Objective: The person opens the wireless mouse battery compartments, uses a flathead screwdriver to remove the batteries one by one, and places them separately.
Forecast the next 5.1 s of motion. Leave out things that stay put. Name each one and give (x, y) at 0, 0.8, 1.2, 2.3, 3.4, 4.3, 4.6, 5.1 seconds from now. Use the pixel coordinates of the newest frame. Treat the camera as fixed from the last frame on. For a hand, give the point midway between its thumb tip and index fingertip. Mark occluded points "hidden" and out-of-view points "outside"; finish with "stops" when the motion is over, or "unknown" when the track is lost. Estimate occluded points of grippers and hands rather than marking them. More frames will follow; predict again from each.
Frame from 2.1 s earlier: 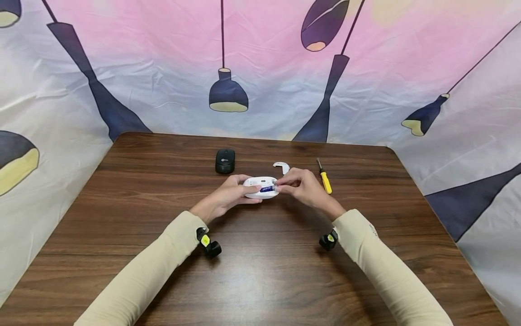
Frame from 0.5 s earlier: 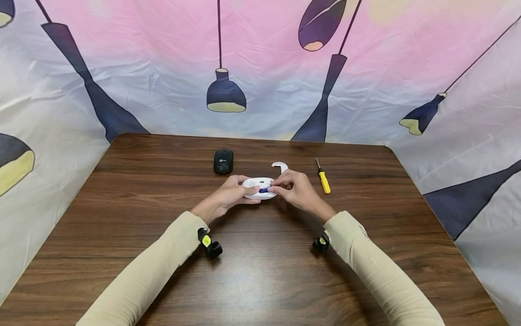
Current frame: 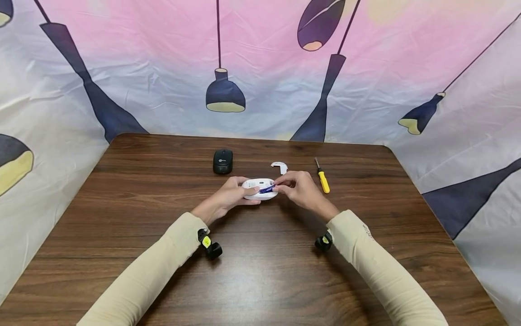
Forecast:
white wireless mouse: (260, 188) (259, 188) (259, 188) (260, 188) (265, 185) (269, 180) stops
blue battery: (267, 189) (280, 183) (288, 180) (301, 178) stops
left hand: (251, 188) (249, 187) (249, 187) (250, 187) (256, 182) (261, 176) (258, 174) (256, 174)
right hand: (267, 187) (279, 180) (288, 177) (301, 177) stops

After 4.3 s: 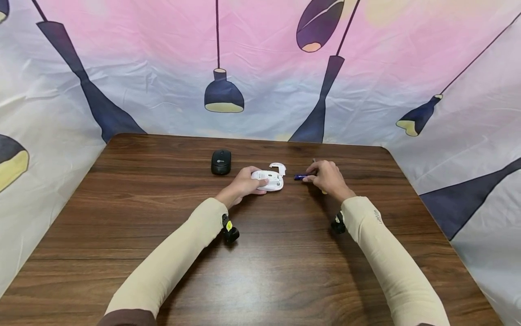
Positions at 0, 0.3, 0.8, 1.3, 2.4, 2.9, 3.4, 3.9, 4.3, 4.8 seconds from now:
black wireless mouse: (221, 162) (221, 162) (221, 162) (221, 162) (221, 162) (221, 163) (221, 163) (223, 166) (222, 170) (223, 175)
left hand: (260, 177) (256, 175) (255, 174) (251, 175) (217, 180) (208, 167) (212, 166) (212, 169) (210, 174) (211, 180)
right hand: (299, 176) (299, 176) (298, 176) (290, 177) (225, 184) (221, 168) (220, 167) (219, 170) (219, 175) (222, 179)

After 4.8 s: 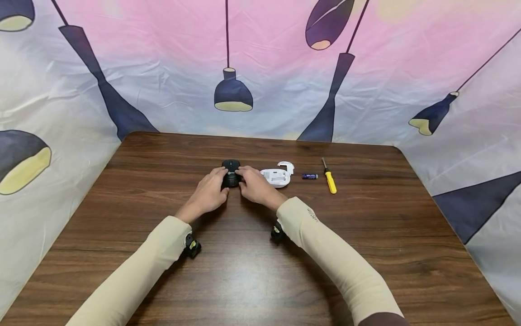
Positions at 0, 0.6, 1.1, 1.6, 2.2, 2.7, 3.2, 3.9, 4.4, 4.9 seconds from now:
black wireless mouse: (231, 173) (233, 180) (236, 184) (238, 189) (241, 194) (244, 198) (250, 201) (257, 205) (262, 207) (266, 208)
left hand: (220, 178) (223, 183) (225, 188) (227, 193) (231, 197) (235, 203) (240, 207) (248, 209) (252, 210) (256, 209)
right hand: (230, 177) (235, 183) (237, 187) (238, 192) (242, 196) (244, 201) (249, 203) (257, 206) (262, 205) (265, 205)

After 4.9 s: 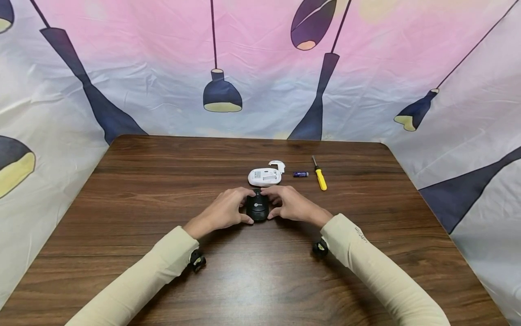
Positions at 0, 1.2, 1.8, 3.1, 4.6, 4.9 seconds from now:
black wireless mouse: (257, 207) (258, 205) (258, 201) (258, 193) (256, 195) (254, 197)
left hand: (247, 208) (250, 207) (248, 203) (248, 185) (246, 180) (246, 180)
right hand: (257, 204) (255, 206) (254, 202) (254, 187) (252, 184) (250, 185)

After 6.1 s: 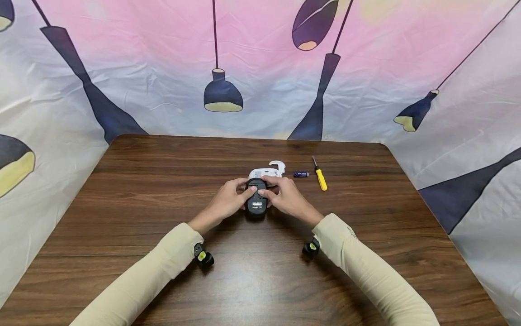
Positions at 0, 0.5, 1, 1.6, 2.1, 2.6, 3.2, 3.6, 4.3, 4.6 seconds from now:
black battery cover: hidden (261, 184) (260, 185) (260, 181) (264, 178) (269, 173) (280, 180) (286, 189) stops
left hand: (248, 184) (249, 195) (247, 196) (248, 199) (249, 200) (250, 200) (248, 196) (247, 191) stops
right hand: (252, 185) (251, 187) (253, 186) (256, 183) (258, 180) (265, 175) (277, 181) (282, 190) stops

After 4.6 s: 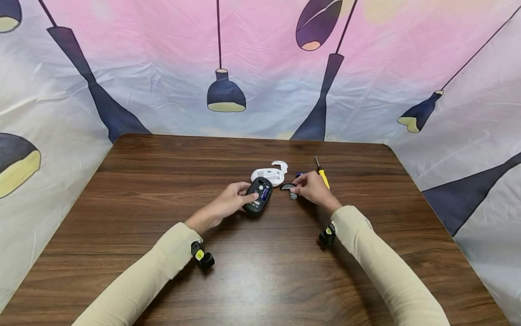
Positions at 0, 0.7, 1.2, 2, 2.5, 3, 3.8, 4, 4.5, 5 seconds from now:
black wireless mouse: (259, 195) (258, 194) (257, 192) (258, 190) (256, 189) stops
yellow-handled screwdriver: (322, 175) (322, 175) (322, 175) (323, 175) (325, 174) (327, 162) (308, 162) (303, 166) (288, 175) hidden
left hand: (250, 192) (251, 193) (251, 191) (251, 191) (250, 191) (248, 187) stops
right hand: (286, 188) (287, 186) (298, 173) (317, 182) (320, 183) (325, 168) (311, 159) (306, 160) (292, 165) (286, 169)

